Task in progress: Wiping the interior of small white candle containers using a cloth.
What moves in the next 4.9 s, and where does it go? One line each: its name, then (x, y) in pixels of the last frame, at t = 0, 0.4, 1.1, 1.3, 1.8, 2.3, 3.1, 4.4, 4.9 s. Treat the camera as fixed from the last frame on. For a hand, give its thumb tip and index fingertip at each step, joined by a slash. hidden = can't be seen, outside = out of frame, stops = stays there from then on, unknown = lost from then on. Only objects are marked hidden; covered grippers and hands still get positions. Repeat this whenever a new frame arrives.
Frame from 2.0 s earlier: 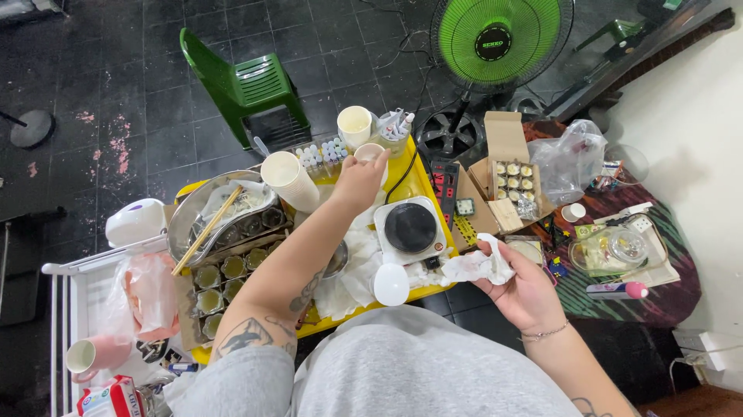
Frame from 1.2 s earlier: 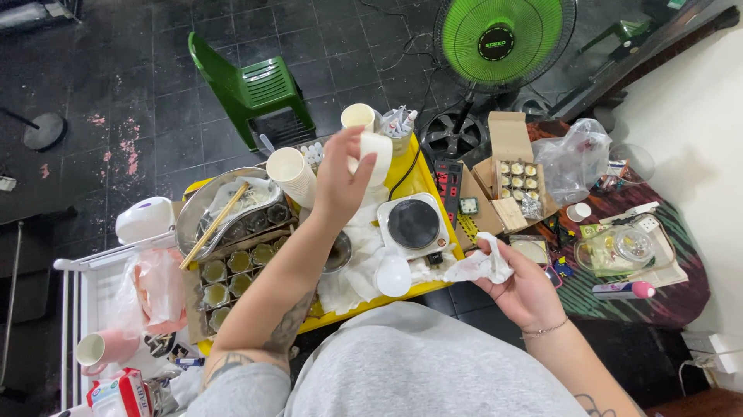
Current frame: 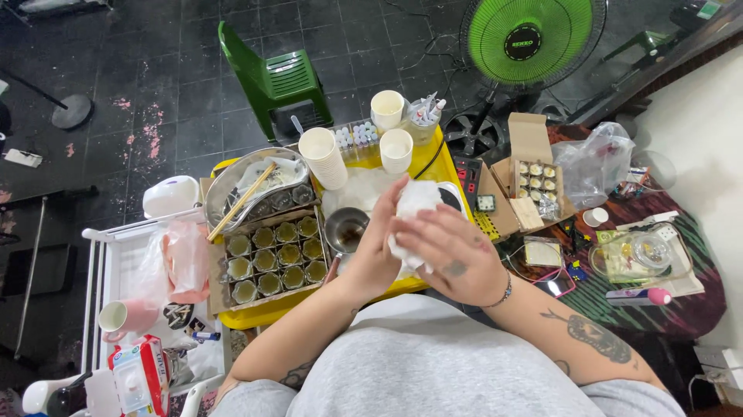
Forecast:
white wiping cloth: (413, 214) (438, 210) (454, 221) (441, 213) (453, 252) (464, 206) (425, 294) (416, 291) (405, 268)
small white candle container: (416, 220) (430, 235) (442, 252) (443, 249) (441, 260) (442, 237) (409, 243) (409, 246) (411, 226)
left hand: (418, 235)/(404, 181) (427, 258)/(413, 227) (439, 296)/(430, 273) (440, 283)/(441, 261) (420, 279)/(421, 273) (449, 273)/(419, 217) (408, 260)/(396, 215) (393, 214)/(419, 231) (379, 208)/(401, 202)
right hand: (412, 259)/(396, 244) (444, 216)/(422, 208) (453, 234)/(427, 224) (453, 221)/(421, 223) (447, 265)/(438, 241) (474, 212)/(438, 207) (419, 295)/(412, 262) (422, 275)/(410, 265) (417, 259)/(403, 236)

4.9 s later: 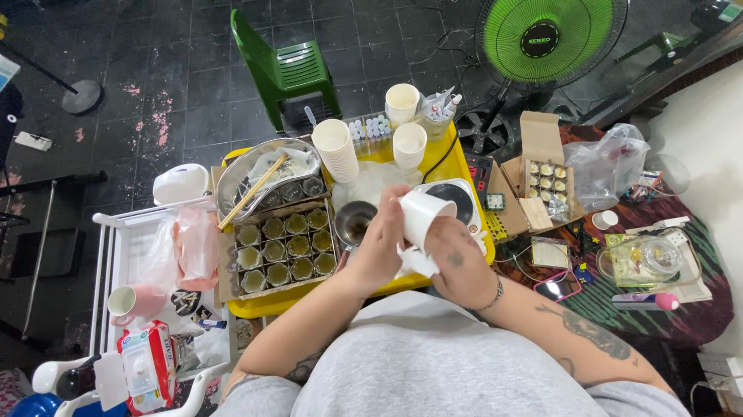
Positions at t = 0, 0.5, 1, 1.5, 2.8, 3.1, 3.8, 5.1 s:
white wiping cloth: (417, 262) (427, 244) (448, 242) (427, 275) (491, 250) (493, 256) (504, 249) (448, 210)
small white candle container: (424, 220) (413, 215) (424, 214) (420, 228) (327, 123) stops
small white candle container: (410, 141) (410, 141) (410, 141) (410, 141) (410, 141) (410, 141) (399, 134) (436, 195)
left hand: (392, 201)/(414, 195) (403, 218)/(410, 191) (429, 244)/(410, 196) (401, 204)/(431, 213) (346, 139)/(313, 111) (364, 134)/(334, 106) (398, 149)/(397, 149) (434, 210)/(425, 177)
right hand: (429, 253)/(416, 229) (428, 254)/(418, 233) (433, 246)/(428, 228) (427, 266)/(412, 258) (511, 249)/(491, 230) (511, 265)/(495, 240) (516, 245)/(511, 228) (451, 233)/(438, 208)

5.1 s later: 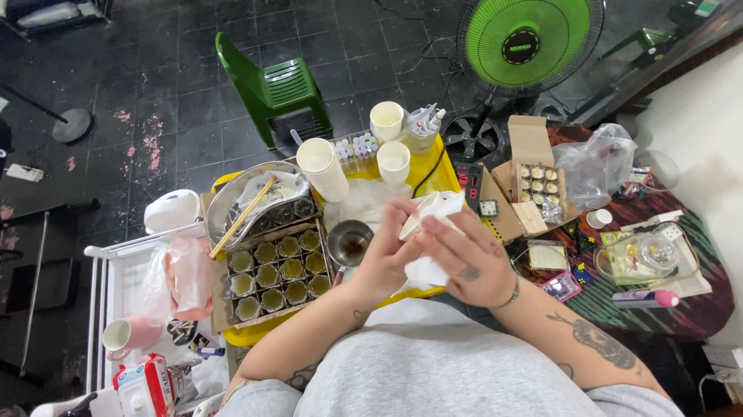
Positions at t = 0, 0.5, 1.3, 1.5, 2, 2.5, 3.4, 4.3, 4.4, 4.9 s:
white wiping cloth: (434, 237) (478, 220) (457, 278) (479, 256) (462, 278) (474, 278) (450, 304) hidden hidden hidden
small white candle container: (423, 220) (443, 242) (441, 248) (447, 250) (444, 248) (440, 259) (424, 264) (391, 271) (383, 277) (324, 305)
left hand: (421, 237)/(411, 203) (445, 270)/(429, 262) (447, 285)/(448, 262) (426, 276)/(422, 267) (435, 295)/(439, 255) (437, 297)/(432, 284) (437, 297)/(413, 230) (402, 302)/(392, 255) (390, 303)/(386, 263) (331, 338)/(326, 285)
right hand: (440, 259)/(424, 237) (466, 224)/(440, 210) (428, 279)/(433, 247) (434, 278)/(443, 219) (436, 277)/(448, 221) (446, 309)/(439, 248) (447, 289)/(428, 276) (434, 293)/(408, 282) (424, 316)/(391, 287) (333, 357)/(321, 316)

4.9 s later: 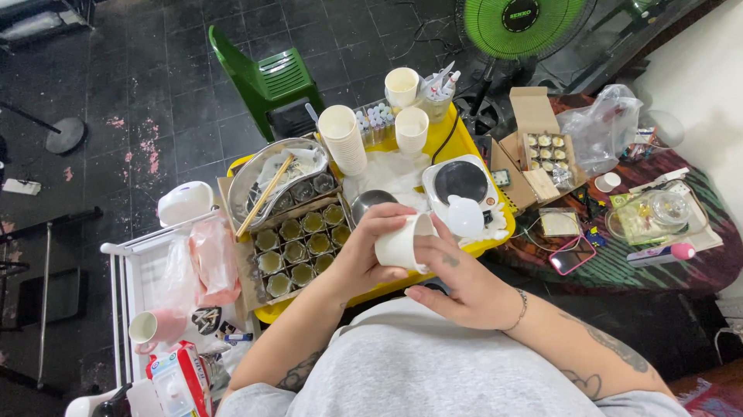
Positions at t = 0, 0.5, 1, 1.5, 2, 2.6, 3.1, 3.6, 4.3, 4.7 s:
small white candle container: (404, 243) (418, 254) (456, 214) (497, 173) (503, 183) (504, 168) (468, 163) (441, 177) (414, 200) (399, 205)
left hand: (412, 276)/(405, 223) (411, 234)/(433, 235) (475, 240)/(458, 194) (470, 153)/(509, 155) (483, 148)/(498, 153) (502, 163)/(489, 132) (452, 140)/(468, 145) (455, 210)/(436, 151) (430, 247)/(410, 172) (399, 218)/(407, 180)
right hand: (413, 296)/(399, 256) (441, 283)/(421, 269) (479, 256)/(456, 233) (529, 187)/(500, 195) (539, 178)/(516, 180) (520, 190)/(505, 180) (492, 167)/(467, 169) (464, 202)/(450, 191) (424, 227)/(428, 215) (414, 233)/(407, 215)

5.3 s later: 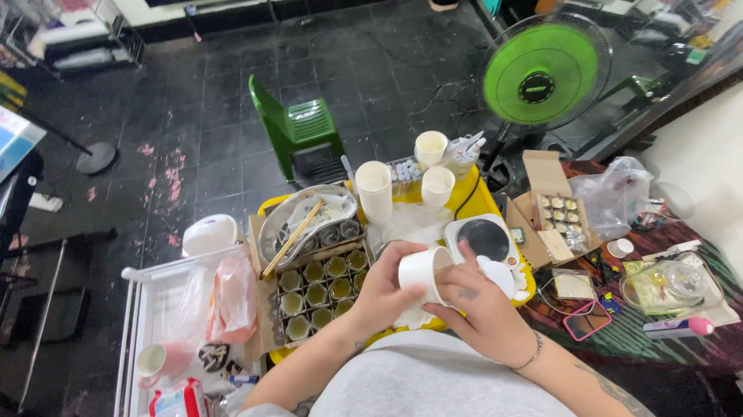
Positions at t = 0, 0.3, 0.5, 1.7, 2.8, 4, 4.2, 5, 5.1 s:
white wiping cloth: hidden hidden hidden (580, 244) (592, 250) (558, 221) (548, 229) (543, 241) (555, 274)
small white candle container: (424, 276) (414, 285) (421, 279) hidden (403, 176) stops
small white candle container: (438, 183) (438, 183) (438, 183) (438, 183) (457, 160) (541, 248) (556, 250) (536, 259) (533, 261)
left hand: (427, 290)/(424, 252) (400, 255)/(418, 264) (405, 258)/(421, 261) (407, 172)/(402, 157) (468, 180)/(461, 176) (543, 269)/(550, 249) (553, 275)/(559, 245) (534, 279)/(528, 268) (528, 277)/(522, 267)
right hand: (432, 308)/(425, 289) (447, 291)/(423, 284) (457, 300)/(433, 283) (573, 254)/(572, 235) (589, 260)/(584, 247) (556, 273)/(562, 256) (556, 272)/(552, 224) (535, 280)/(535, 262) (530, 282)/(539, 249)

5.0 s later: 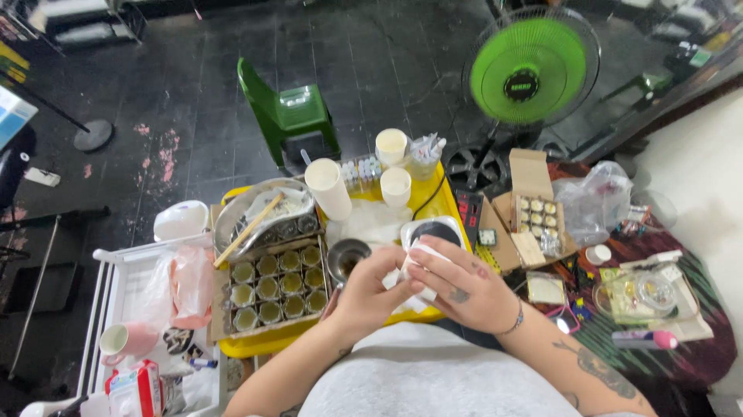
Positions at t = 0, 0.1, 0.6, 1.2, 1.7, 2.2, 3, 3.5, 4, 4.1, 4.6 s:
white wiping cloth: (427, 251) (432, 286) hidden hidden hidden (464, 230) (413, 295) (413, 298) (413, 301) (409, 302) hidden
small white candle container: (423, 269) (420, 271) (423, 266) (426, 270) (427, 264) (410, 257) (401, 262) (404, 274) (403, 258) stops
left hand: (423, 288)/(418, 276) (419, 285)/(416, 275) (419, 305)/(399, 294) (420, 307)/(406, 292) (429, 299)/(427, 278) (416, 291)/(400, 285) (408, 285)/(406, 236) (413, 299)/(398, 249) (418, 288)/(399, 249) (409, 284)/(392, 250) (390, 277)/(400, 231)
right hand: (420, 290)/(409, 272) (414, 291)/(412, 259) (428, 284)/(410, 238) (438, 302)/(414, 239) (418, 294)/(418, 239) (460, 269)/(460, 216) (426, 296)/(401, 283) (418, 319)/(412, 294) (411, 290)/(403, 276) (407, 288)/(400, 278) (413, 298)/(407, 288)

